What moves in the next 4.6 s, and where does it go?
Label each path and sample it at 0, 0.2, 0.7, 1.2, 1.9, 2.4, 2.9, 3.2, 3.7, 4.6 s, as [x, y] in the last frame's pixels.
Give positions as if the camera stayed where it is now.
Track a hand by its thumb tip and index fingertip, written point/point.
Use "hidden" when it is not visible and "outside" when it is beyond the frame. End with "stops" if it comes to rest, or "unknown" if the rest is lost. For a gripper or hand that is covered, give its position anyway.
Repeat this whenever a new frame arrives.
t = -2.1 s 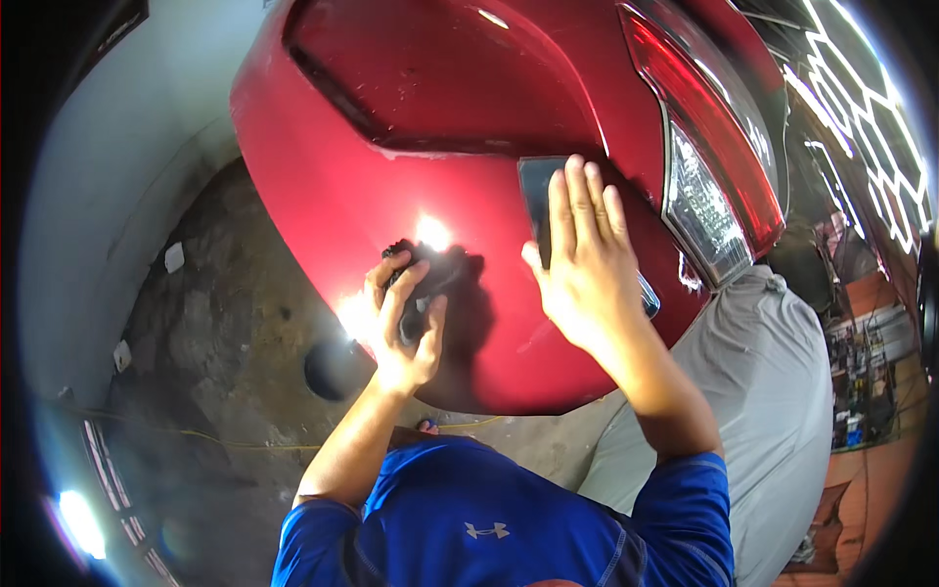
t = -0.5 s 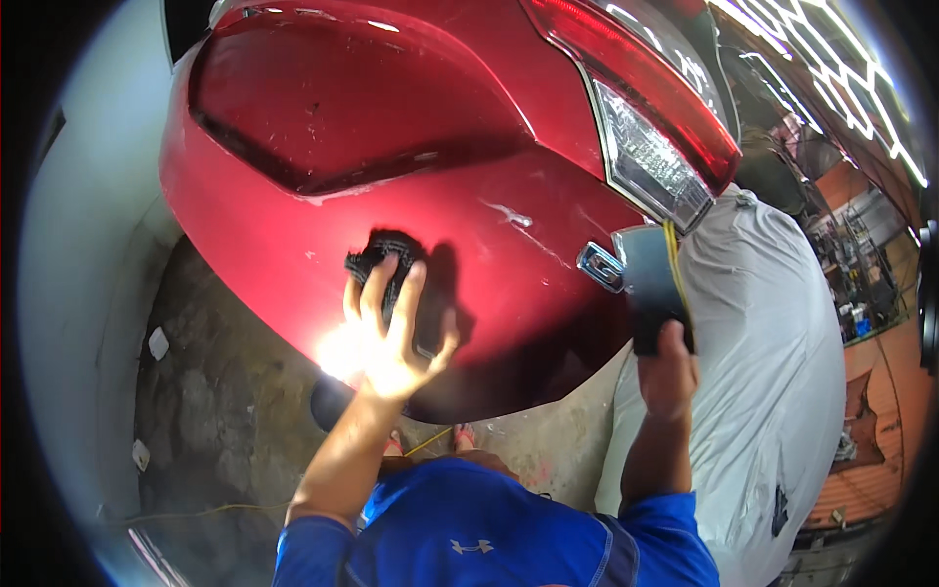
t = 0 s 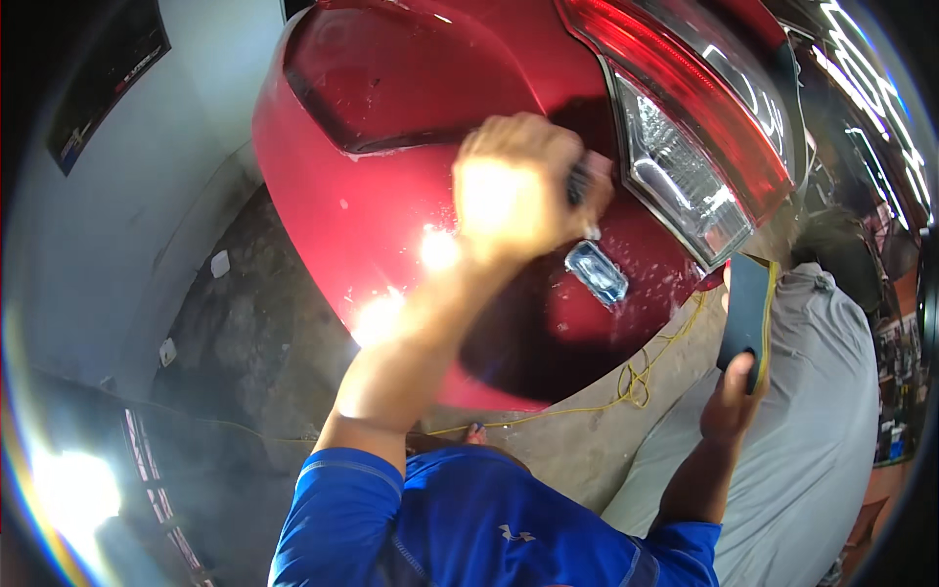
dark sandpaper pad with yellow edge: [748, 320] [678, 267] [576, 248] [527, 243] [550, 210] [550, 205] [702, 409] [658, 296] [504, 250] [508, 263]
black cloth: [575, 183] [321, 184] [294, 274] [295, 276] [312, 261] [390, 249] [465, 190] [316, 248] [309, 255] [321, 249]
left hand: [597, 161]/[567, 156] [335, 170]/[312, 176] [303, 260]/[286, 264] [302, 262]/[288, 266] [323, 258]/[308, 249] [424, 294]/[407, 238] [494, 198]/[493, 182] [326, 239]/[315, 232] [322, 244]/[307, 240] [340, 246]/[323, 233]
right hand: [747, 355]/[741, 294] [677, 315]/[690, 242] [594, 305]/[572, 224] [531, 315]/[531, 236] [515, 239]/[580, 191] [509, 226]/[571, 182] [699, 448]/[712, 380] [657, 343]/[672, 274] [492, 309]/[523, 229] [484, 300]/[535, 240]

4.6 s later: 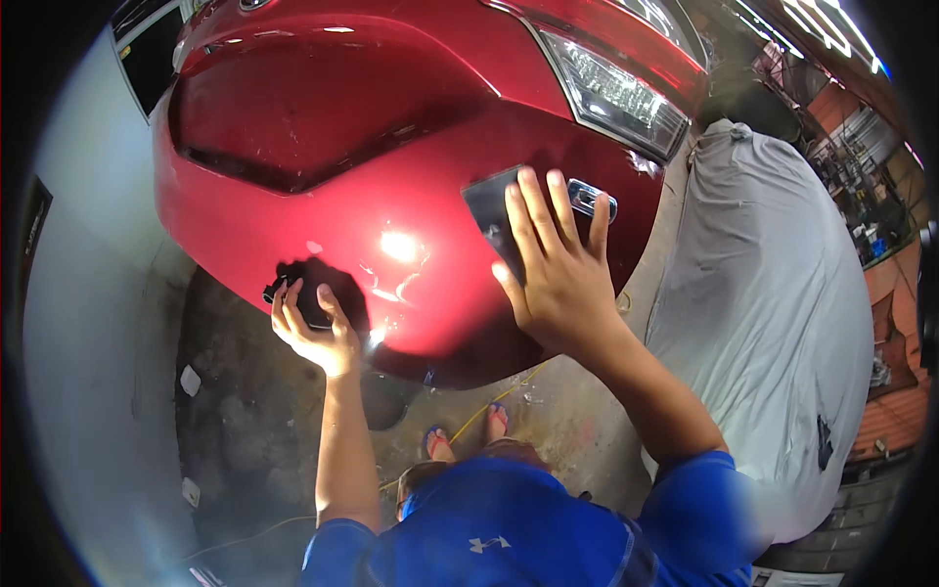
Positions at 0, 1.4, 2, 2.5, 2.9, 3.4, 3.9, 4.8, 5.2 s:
dark sandpaper pad with yellow edge: [505, 223] [567, 377] [645, 189] [591, 188] [566, 189] [632, 207] [586, 188] [525, 158] [545, 167]
black cloth: [304, 298] [513, 145] [303, 339] [321, 376] [325, 376] [328, 380] [326, 371] [352, 325] [353, 329]
left hand: [321, 286]/[298, 282] [535, 173]/[535, 136] [313, 327]/[291, 325] [318, 365]/[302, 366] [326, 366]/[309, 366] [325, 370]/[308, 368] [328, 359]/[311, 358] [367, 319]/[346, 309] [364, 322]/[342, 313]
right hand: [498, 265]/[521, 194] [571, 396]/[550, 335] [655, 226]/[647, 167] [616, 225]/[577, 173] [598, 226]/[558, 169] [650, 246]/[619, 185] [615, 231]/[578, 164] [552, 204]/[518, 141] [589, 213]/[550, 153]

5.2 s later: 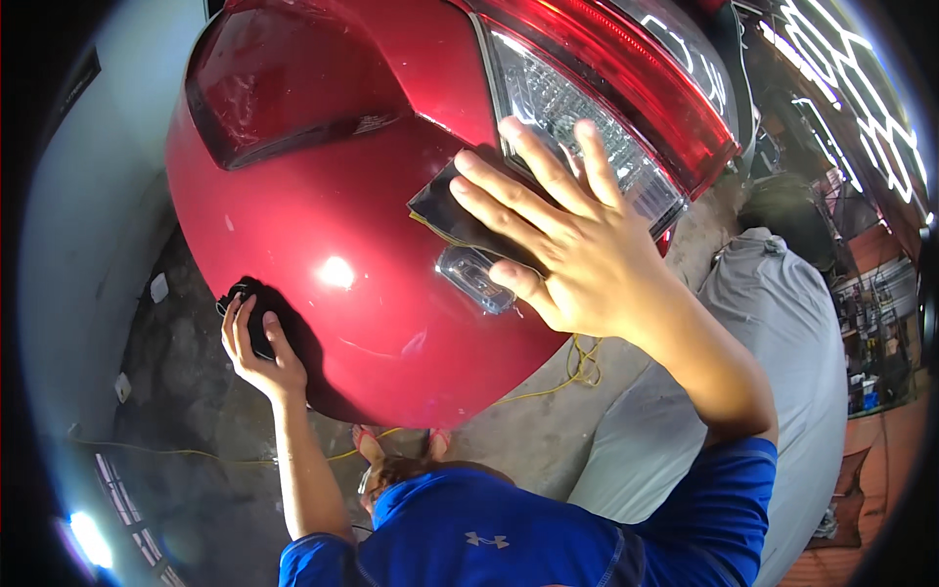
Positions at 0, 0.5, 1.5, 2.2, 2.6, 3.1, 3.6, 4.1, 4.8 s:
dark sandpaper pad with yellow edge: [469, 214] [523, 255] [541, 277] [534, 370] [612, 374] [605, 381] [594, 346] [605, 287] [426, 188]
black cloth: [255, 318] [243, 326] [245, 325] [248, 323] [384, 332] [297, 152] [562, 240] [239, 307] [230, 317]
left hand: [267, 315]/[251, 299] [254, 320]/[240, 308] [254, 319]/[239, 306] [250, 317]/[236, 306] [430, 369]/[426, 333] [325, 137]/[316, 117] [582, 308]/[593, 260] [252, 300]/[236, 286] [232, 319]/[222, 307]
right hand: [512, 285]/[479, 198] [545, 320]/[520, 225] [559, 352]/[550, 266] [577, 393]/[554, 325] [616, 398]/[591, 359] [616, 403]/[588, 372] [608, 364]/[579, 332] [626, 335]/[608, 283] [452, 257]/[420, 170]

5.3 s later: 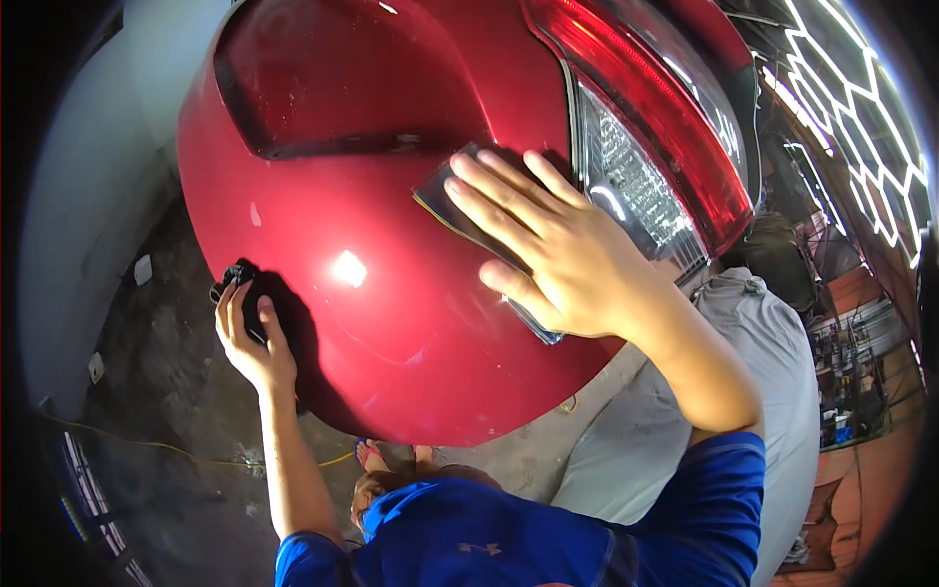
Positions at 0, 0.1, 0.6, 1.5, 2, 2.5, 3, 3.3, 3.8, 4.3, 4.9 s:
dark sandpaper pad with yellow edge: [469, 208] [483, 236] [465, 241] [443, 221] [395, 201] [356, 221] [338, 209] [252, 110] [260, 151] [335, 193] [669, 346]
black cloth: [246, 299] [240, 306] [244, 305] [262, 296] [268, 291] [265, 294] [267, 289] [282, 284] [284, 284] [271, 259] [542, 253]
left hand: [258, 300]/[243, 286] [257, 306]/[241, 290] [263, 303]/[246, 286] [297, 308]/[271, 285] [306, 308]/[276, 284] [305, 309]/[276, 284] [306, 306]/[277, 282] [318, 303]/[291, 278] [320, 305]/[290, 279] [296, 269]/[257, 228] [545, 261]/[540, 216]
right hand: [499, 290]/[474, 201] [512, 315]/[486, 225] [477, 297]/[472, 214] [472, 272]/[415, 203] [424, 242]/[362, 186] [385, 249]/[333, 204] [357, 229]/[311, 190] [266, 131]/[253, 104] [277, 179]/[262, 141] [360, 246]/[329, 181] [703, 393]/[672, 313]

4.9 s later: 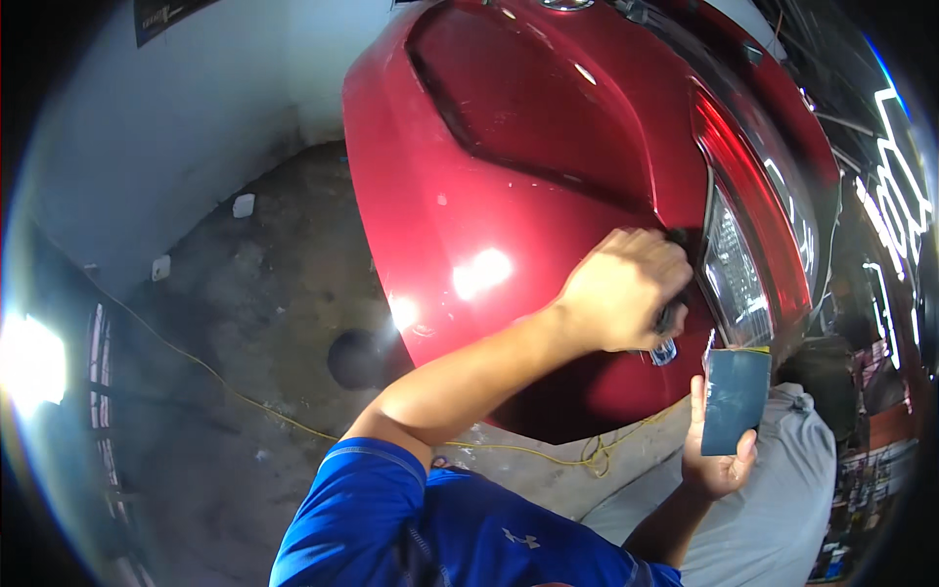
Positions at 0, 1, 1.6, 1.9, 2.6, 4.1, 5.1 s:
dark sandpaper pad with yellow edge: [734, 399] [723, 435] [676, 302] [640, 294] [764, 385] [667, 303] [730, 466]
black cloth: [663, 301] [654, 382] [438, 279] [432, 281] [650, 286] [438, 264] [660, 337]
left hand: [664, 308]/[669, 273] [661, 416]/[685, 384] [449, 289]/[429, 261] [451, 295]/[431, 262] [625, 326]/[664, 288] [456, 281]/[434, 239] [687, 375]/[704, 328]
right hand: [750, 443]/[741, 373] [731, 466]/[731, 422] [672, 352]/[679, 291] [631, 351]/[639, 288] [763, 403]/[759, 331] [642, 344]/[647, 305] [732, 477]/[735, 457]

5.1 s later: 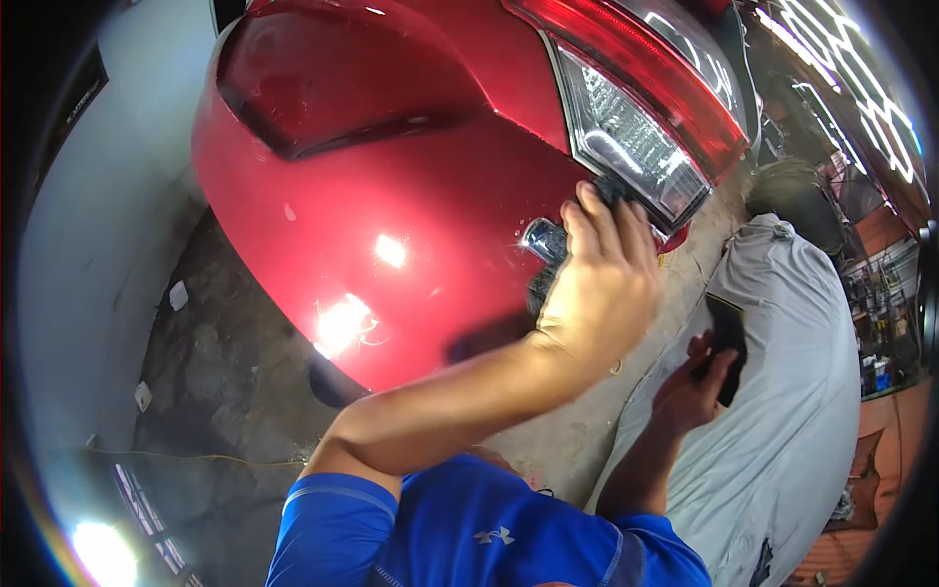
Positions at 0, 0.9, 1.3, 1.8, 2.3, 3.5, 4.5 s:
dark sandpaper pad with yellow edge: [725, 346] [707, 337] [643, 292] [613, 288] [614, 293] [625, 291] [563, 224]
black cloth: [580, 242] [330, 300] [324, 306] [318, 314] [321, 313] [324, 312] [326, 324]
left hand: [629, 271]/[627, 212] [353, 312]/[315, 281] unknown
right hand: [732, 358]/[727, 335] [726, 344]/[710, 312] [635, 318]/[628, 291] [603, 336]/[587, 308] [615, 327]/[609, 304] [629, 327]/[626, 272] [593, 299]/[560, 213]

